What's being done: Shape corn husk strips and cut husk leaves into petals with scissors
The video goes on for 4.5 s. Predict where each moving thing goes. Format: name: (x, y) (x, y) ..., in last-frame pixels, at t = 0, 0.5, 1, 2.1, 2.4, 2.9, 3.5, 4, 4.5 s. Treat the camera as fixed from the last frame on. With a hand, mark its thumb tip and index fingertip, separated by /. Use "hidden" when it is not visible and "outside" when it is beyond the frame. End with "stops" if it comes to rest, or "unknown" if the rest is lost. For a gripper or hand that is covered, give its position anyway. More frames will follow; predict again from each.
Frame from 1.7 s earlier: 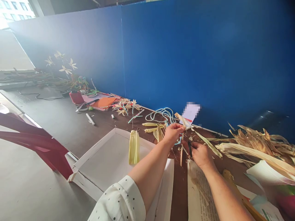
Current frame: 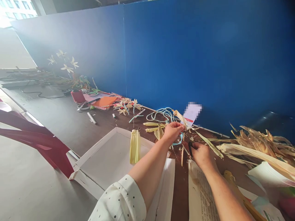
left hand: (186, 125)/(184, 128) (186, 126)/(184, 128) (185, 126)/(184, 126) (185, 123)/(182, 125) (187, 124)/(184, 126) (186, 124)/(183, 126) (187, 126)/(184, 128) (186, 125)/(184, 128) (183, 120)/(182, 123)

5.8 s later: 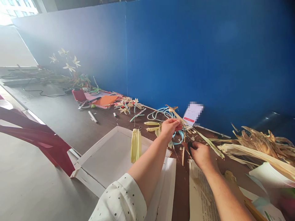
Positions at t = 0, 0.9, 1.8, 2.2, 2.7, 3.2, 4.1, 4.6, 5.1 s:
black-handled scissors: (189, 142) (190, 141) (190, 141) (190, 141) (192, 140) (215, 138) (208, 135) (206, 136) (202, 137)
dried tan corn husk piece: (178, 117) (179, 117) (181, 119) (181, 118) (180, 118) (183, 121) (188, 123) (188, 123) (181, 121)
left hand: (183, 118)/(180, 121) (187, 121)/(184, 123) (186, 121)/(183, 124) (186, 122)/(184, 124) (184, 120)/(182, 123) (187, 123)/(184, 125) (194, 127)/(189, 129) (194, 127)/(189, 130) (183, 120)/(181, 123)
right hand: (185, 144)/(190, 153) (187, 144)/(191, 151) (187, 143)/(190, 151) (186, 144)/(190, 151) (185, 142)/(189, 149) (196, 135)/(200, 132) (191, 138)/(195, 138) (191, 138)/(196, 140) (189, 138)/(194, 140)

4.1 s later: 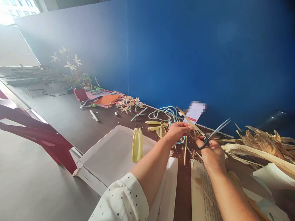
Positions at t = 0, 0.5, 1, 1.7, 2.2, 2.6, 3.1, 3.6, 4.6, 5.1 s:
black-handled scissors: (211, 135) (208, 136) (205, 137) (216, 137) (217, 137) (213, 135) (188, 136) (192, 137) stops
dried tan corn husk piece: (190, 122) (191, 122) (183, 120) (182, 119) (184, 121) (180, 119) (168, 115) (173, 115) stops
left hand: (197, 126)/(191, 128) (196, 126)/(191, 129) (185, 120)/(183, 122) (185, 121)/(183, 123) (190, 124)/(185, 125) (184, 121)/(182, 122) (176, 116)/(173, 117) (178, 116)/(176, 117) stops
right hand: (193, 138)/(197, 138) (193, 137)/(198, 140) (191, 137)/(197, 139) (197, 135)/(202, 137) (199, 135)/(203, 138) (199, 135)/(200, 137) (182, 143)/(184, 149) (186, 142)/(188, 149) (188, 142)/(189, 151) (186, 142)/(189, 152)

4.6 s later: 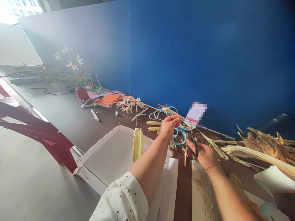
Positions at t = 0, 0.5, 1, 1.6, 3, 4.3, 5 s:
black-handled scissors: (193, 139) (192, 139) (192, 139) (191, 139) (189, 139) (187, 139) (187, 139)

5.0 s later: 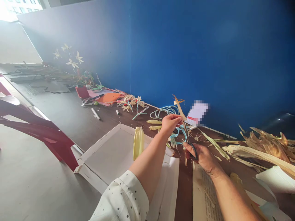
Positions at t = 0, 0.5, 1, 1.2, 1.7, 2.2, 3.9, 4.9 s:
black-handled scissors: (188, 138) (188, 138) (188, 138) (188, 138) (188, 139) (189, 138) (194, 137) (194, 139)
dried tan corn husk piece: (180, 110) (181, 111) (180, 111) (181, 111) (182, 111) (180, 111) (184, 117) (184, 118)
left hand: (182, 117)/(183, 118) (182, 118)/(183, 118) (183, 117)/(183, 118) (183, 117)/(183, 118) (183, 117)/(182, 119) (183, 116)/(182, 118) (191, 120)/(188, 123) (190, 120)/(187, 122)
right hand: (184, 144)/(186, 153) (185, 144)/(186, 154) (184, 144)/(190, 156) (185, 145)/(192, 157) (185, 146)/(192, 158) (185, 146)/(188, 154) (189, 142)/(190, 152) (188, 142)/(194, 154)

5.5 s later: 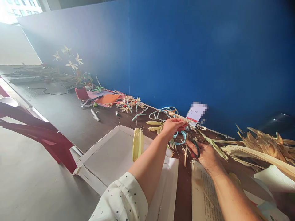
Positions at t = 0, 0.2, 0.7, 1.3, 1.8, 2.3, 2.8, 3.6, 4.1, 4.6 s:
black-handled scissors: (193, 139) (192, 139) (191, 137) (227, 142) (220, 137) (219, 136) (218, 137) (212, 137) (200, 133) hidden
dried tan corn husk piece: (182, 118) (182, 118) (179, 118) (190, 122) (194, 129) (194, 127) (193, 127) (187, 124) (179, 117) (170, 118)
left hand: (188, 120)/(185, 123) (188, 120)/(185, 123) (187, 119)/(184, 122) (190, 127)/(192, 125) (192, 137)/(195, 136) (200, 135)/(195, 136) (198, 137)/(195, 137) (193, 129)/(190, 130) (184, 122)/(182, 123) (177, 116)/(173, 116)
right hand: (187, 142)/(193, 155) (187, 143)/(193, 155) (185, 143)/(188, 152) (215, 134)/(211, 134) (199, 137)/(203, 137) (199, 137)/(203, 138) (199, 137)/(202, 139) (195, 138)/(200, 138) (193, 136)/(190, 141) unknown

